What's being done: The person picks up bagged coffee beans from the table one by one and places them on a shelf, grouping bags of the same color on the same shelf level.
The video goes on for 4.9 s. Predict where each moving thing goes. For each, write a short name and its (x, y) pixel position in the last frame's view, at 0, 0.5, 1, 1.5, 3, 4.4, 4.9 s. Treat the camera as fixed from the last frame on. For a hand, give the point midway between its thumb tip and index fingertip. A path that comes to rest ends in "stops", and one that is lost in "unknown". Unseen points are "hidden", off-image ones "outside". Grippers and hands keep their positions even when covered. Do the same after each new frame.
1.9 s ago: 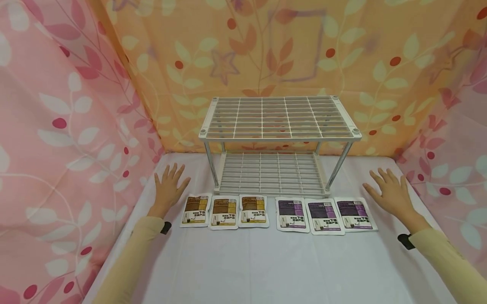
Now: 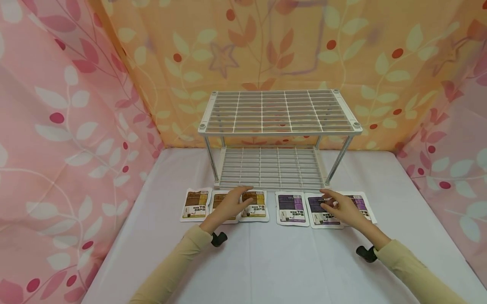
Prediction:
purple and white coffee bag: (291, 209) (291, 209) (291, 209) (292, 209) (289, 201) (272, 180) (264, 175)
left hand: (252, 195) (270, 203) (283, 210) (285, 207) (277, 205) (262, 192) (255, 189)
right hand: (321, 199) (313, 204) (308, 206) (304, 207) (299, 207) (282, 192) (274, 188)

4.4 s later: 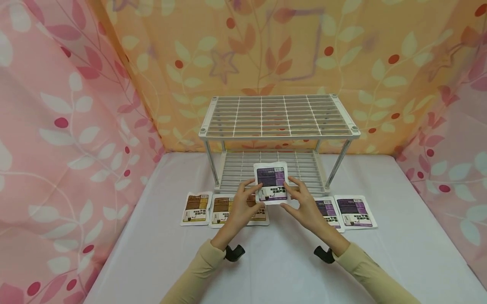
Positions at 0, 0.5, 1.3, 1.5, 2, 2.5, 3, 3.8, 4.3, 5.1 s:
purple and white coffee bag: (272, 183) (264, 178) (251, 167) (247, 164) (238, 152) (231, 142) (227, 133) (227, 125) stops
left hand: (262, 195) (255, 192) (241, 184) (237, 182) (227, 172) (219, 161) (212, 147) (213, 136) (216, 136) (222, 142)
right hand: (282, 195) (274, 191) (261, 182) (258, 180) (245, 172) (237, 161) (231, 149) (231, 136) (231, 135) (255, 144)

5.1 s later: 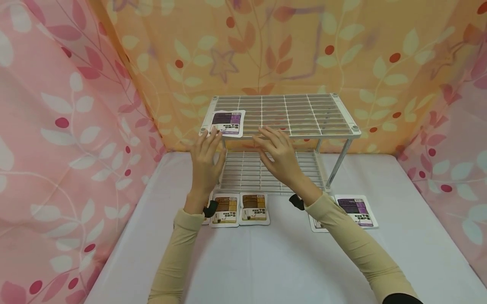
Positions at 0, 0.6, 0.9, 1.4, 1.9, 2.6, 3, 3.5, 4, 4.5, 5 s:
purple and white coffee bag: (322, 216) (322, 216) (322, 216) (322, 216) (322, 216) (322, 216) (322, 216) (322, 216) (319, 212) (317, 211) (310, 207)
left hand: (222, 142) (237, 155) (249, 162) (264, 174) (275, 182) (292, 197) (300, 206) (309, 214) (314, 217) (315, 217) (310, 216)
right hand: (255, 144) (276, 155) (287, 159) (299, 168) (309, 176) (322, 189) (326, 194) (333, 204) (334, 208) (331, 211) (325, 212)

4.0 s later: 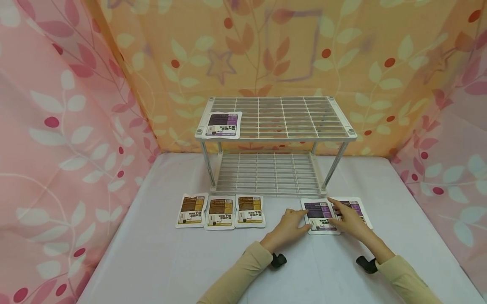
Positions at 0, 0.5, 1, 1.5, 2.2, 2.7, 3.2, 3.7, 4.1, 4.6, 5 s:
purple and white coffee bag: (320, 216) (318, 216) (313, 212) (308, 207) (297, 200) (290, 197) (285, 191) (281, 182) (280, 175) (279, 167) (277, 166)
left hand: (310, 219) (311, 219) (307, 218) (300, 217) (287, 212) (280, 209) (274, 204) (270, 197) (268, 189) (266, 184) (264, 183)
right hand: (330, 210) (327, 213) (321, 214) (316, 212) (306, 209) (299, 208) (293, 204) (289, 196) (289, 189) (288, 183) (286, 183)

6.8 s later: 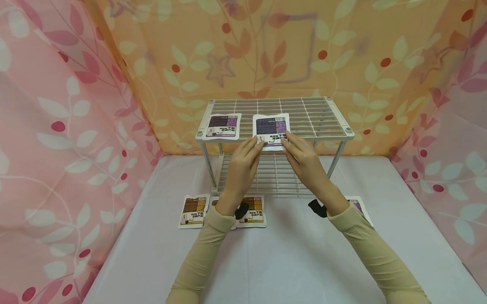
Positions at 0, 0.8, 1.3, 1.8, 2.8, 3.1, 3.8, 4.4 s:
left hand: (261, 148) (263, 140) (268, 140) (276, 145) (292, 167) (296, 173) (307, 187) (316, 200)
right hand: (283, 146) (279, 138) (282, 137) (292, 142) (320, 156) (326, 162) (337, 175) (347, 184)

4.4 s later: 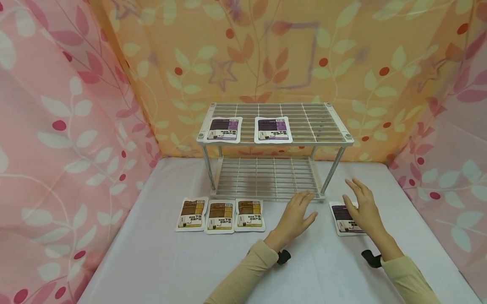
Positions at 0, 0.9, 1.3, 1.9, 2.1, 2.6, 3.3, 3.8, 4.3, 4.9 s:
purple and white coffee bag: (348, 218) (348, 218) (344, 216) (341, 216) (338, 214) (334, 210) (333, 206) (330, 199) (326, 194) (327, 189)
left hand: (316, 204) (333, 221) (337, 223) (341, 223) (340, 222) (334, 219) (328, 214) (324, 209) (319, 204) (317, 200)
right hand: (346, 189) (355, 210) (354, 213) (353, 220) (351, 220) (347, 220) (346, 213) (343, 208) (338, 202) (337, 198)

